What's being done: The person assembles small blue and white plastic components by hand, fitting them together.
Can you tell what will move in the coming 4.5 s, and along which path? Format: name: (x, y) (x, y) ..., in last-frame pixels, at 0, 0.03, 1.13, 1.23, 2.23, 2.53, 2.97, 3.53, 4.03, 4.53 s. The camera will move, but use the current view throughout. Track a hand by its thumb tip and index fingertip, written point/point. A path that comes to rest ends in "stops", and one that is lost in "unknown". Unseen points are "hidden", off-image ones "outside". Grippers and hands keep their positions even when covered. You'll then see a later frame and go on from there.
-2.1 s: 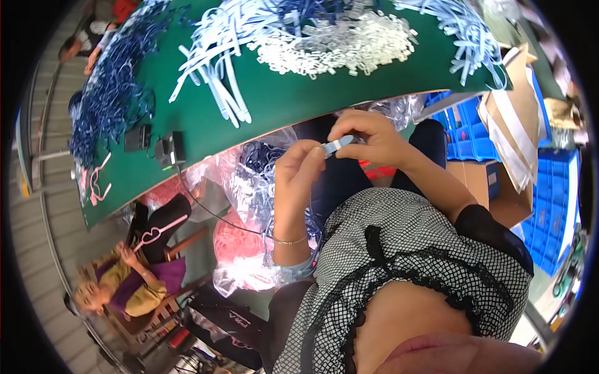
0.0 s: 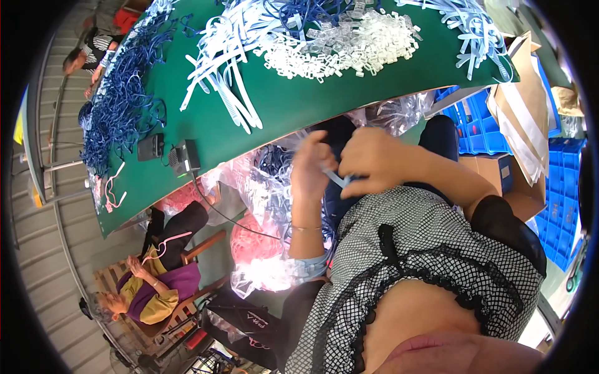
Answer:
dark blue plastic frame: hidden hidden (334, 157) (327, 155) (307, 139) (323, 135) (342, 140) (364, 162) (383, 161) (395, 169)
light blue strap: hidden hidden (261, 118) (250, 117) (323, 145) (342, 147) (355, 152) (378, 185) (384, 145) (427, 111)
clear plastic buckle: hidden hidden hidden hidden (302, 169) (319, 168) (343, 170) (341, 179) (355, 164) (366, 170)
left hand: (304, 144)/(316, 138) (316, 139)/(332, 133) (311, 156)/(319, 146) (302, 157)/(310, 145) (315, 152)/(308, 140) (328, 150)/(321, 141) (345, 154)/(339, 143) (354, 169)/(353, 163) (374, 162)/(376, 159) (387, 170)/(389, 162)
right hand: (352, 191)/(354, 173) (345, 204)/(349, 184) (262, 108)/(256, 111) (255, 113)/(253, 111) (335, 144)/(332, 149) (341, 139)/(338, 144) (351, 141)/(345, 145) (371, 153)/(366, 157) (389, 120)/(386, 120) (443, 56)/(434, 65)

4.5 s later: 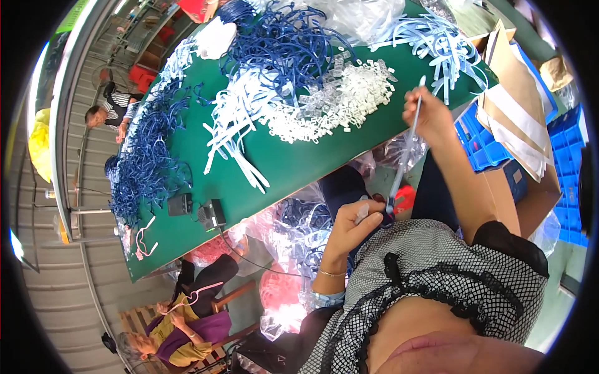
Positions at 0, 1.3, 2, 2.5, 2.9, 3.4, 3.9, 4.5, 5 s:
light blue strap: (407, 150) (371, 133) (364, 165) (368, 167) (366, 168) (366, 176) (372, 173) (362, 177) (361, 180)
clear plastic buckle: (362, 213) (320, 141) (345, 180) (348, 181) (340, 169) (351, 181) (338, 176) (353, 177) (347, 180)
left hand: (380, 210)/(382, 202) (330, 138)/(327, 136) (358, 172)/(353, 161) (363, 174)/(357, 161) (355, 169)/(357, 169) (364, 178)/(366, 181) (351, 174)/(354, 182) (342, 177)/(353, 179) (332, 179)/(346, 186)
right hand: (415, 92)/(408, 104) (381, 141)/(380, 149) (376, 165)/(380, 169) (378, 166)/(379, 171) (376, 170)/(376, 172) (375, 180)/(376, 179) (374, 180)/(372, 169) (369, 181)/(363, 174) (364, 186)/(361, 179)

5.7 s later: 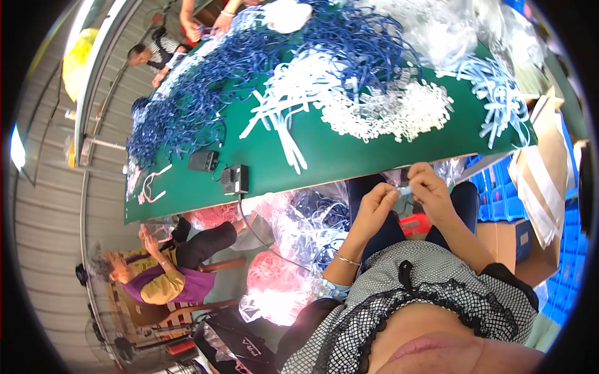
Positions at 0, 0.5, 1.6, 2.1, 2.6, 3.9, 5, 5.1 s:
dark blue plastic frame: hidden hidden (399, 222) hidden hidden (390, 197) (389, 199) (392, 209)
light blue strap: (404, 191) (397, 201) (408, 196) (397, 206) (403, 195) (377, 196) hidden hidden
clear plastic buckle: hidden hidden (397, 199) hidden hidden (370, 208) hidden hidden
left hand: (395, 193)/(396, 197) (391, 199)/(395, 198) (391, 200)/(390, 200) (401, 207)/(398, 198) (395, 196)/(399, 194) (361, 204)/(380, 204) (379, 173)/(396, 164) (390, 177)/(400, 169)
right hand: (413, 187)/(413, 190) (400, 205)/(399, 198) (405, 197)/(406, 190) (404, 199)/(404, 201) (410, 189)/(409, 192) (391, 182)/(387, 172) (406, 190)/(404, 186) (414, 190)/(411, 187)

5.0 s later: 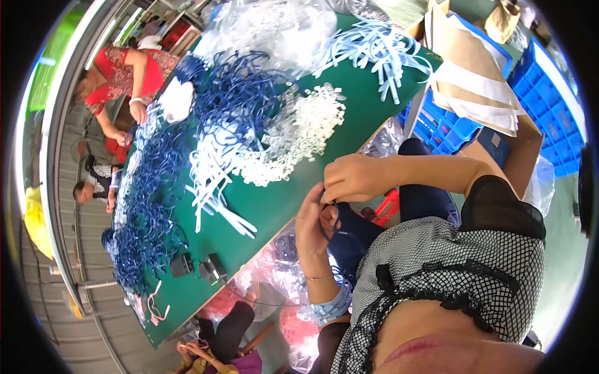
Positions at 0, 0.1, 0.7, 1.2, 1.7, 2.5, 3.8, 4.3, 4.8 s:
dark blue plastic frame: (330, 218) (339, 223) (363, 209) (362, 212) (366, 211) (317, 206) (364, 227) (358, 215) (372, 219)
light blue strap: hidden hidden hidden (321, 71) (323, 70) (361, 216) (366, 237) (360, 240) (371, 231)
left hand: (307, 203)/(321, 184) (321, 198)/(328, 184) (346, 209)/(353, 198) (347, 211)/(353, 199) (351, 209)/(357, 197) (321, 214)/(319, 203) (359, 234)/(360, 227) (353, 224)/(355, 217) (365, 228)/(367, 223)
right hand: (339, 201)/(335, 200) (347, 196)/(341, 196) (331, 67)/(325, 65) (330, 70)/(326, 70) (327, 64)/(326, 64) (341, 209)/(338, 208) (364, 215)/(363, 221) (366, 172)/(363, 175) (374, 212)/(372, 217)

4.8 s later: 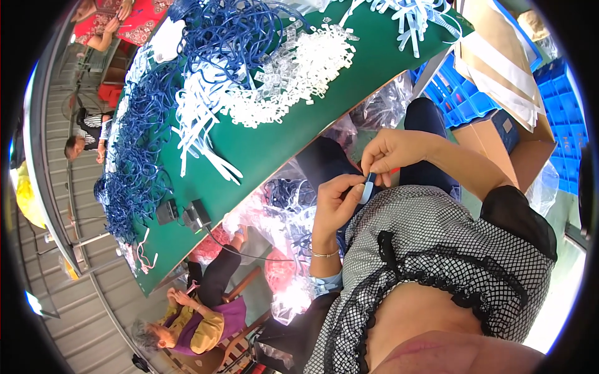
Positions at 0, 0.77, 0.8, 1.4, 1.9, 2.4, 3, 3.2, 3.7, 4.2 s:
dark blue plastic frame: (371, 178) (361, 164) (363, 165) (378, 168) hidden hidden hidden hidden hidden hidden
light blue strap: (367, 192) (358, 150) (360, 146) (378, 158) (358, 94) (349, 108) (342, 128) (340, 126) (355, 124) (342, 96)
small white plastic clip: hidden hidden hidden hidden hidden (315, 109) (329, 121) (334, 126) (343, 126) hidden
left hand: (361, 187)/(364, 181) (355, 172)/(358, 170) (358, 171)/(361, 169) (374, 166)/(375, 165) (360, 144)/(356, 143) (314, 111)/(307, 107) (340, 134)/(335, 124) (334, 134)/(337, 132) (337, 124)/(338, 136) (279, 82)/(274, 78)
right hand: (374, 171)/(371, 176) (355, 138)/(354, 151) (357, 131)/(356, 145) (361, 138)/(363, 139) (363, 96)/(361, 108) (356, 109)/(357, 114) (348, 128)/(351, 127) (348, 132)/(351, 131) (349, 133)/(346, 121) (347, 102)/(346, 95)

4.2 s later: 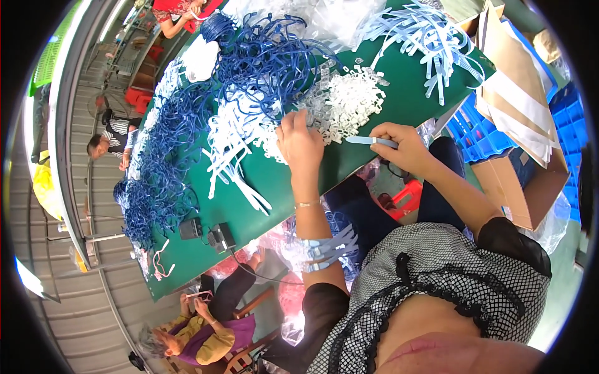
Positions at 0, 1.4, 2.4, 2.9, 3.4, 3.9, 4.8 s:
light blue strap: (371, 141) (368, 191) (359, 196) (363, 195) (368, 201) (371, 204) (367, 201)
clear plastic buckle: hidden (349, 193) (355, 197) (356, 202) (361, 212) stops
left hand: (313, 122)/(307, 117) (340, 191)/(337, 186) (349, 198)/(349, 192) (351, 200)/(353, 194) (354, 206)/(358, 206) (359, 210)/(366, 204) (351, 209)/(356, 209)
right hand: (375, 147)/(374, 141) (377, 193)/(370, 186) (364, 197)/(360, 196) (369, 194)/(370, 196) (371, 207)/(366, 198) (367, 217)/(363, 209) (368, 209)/(363, 198)

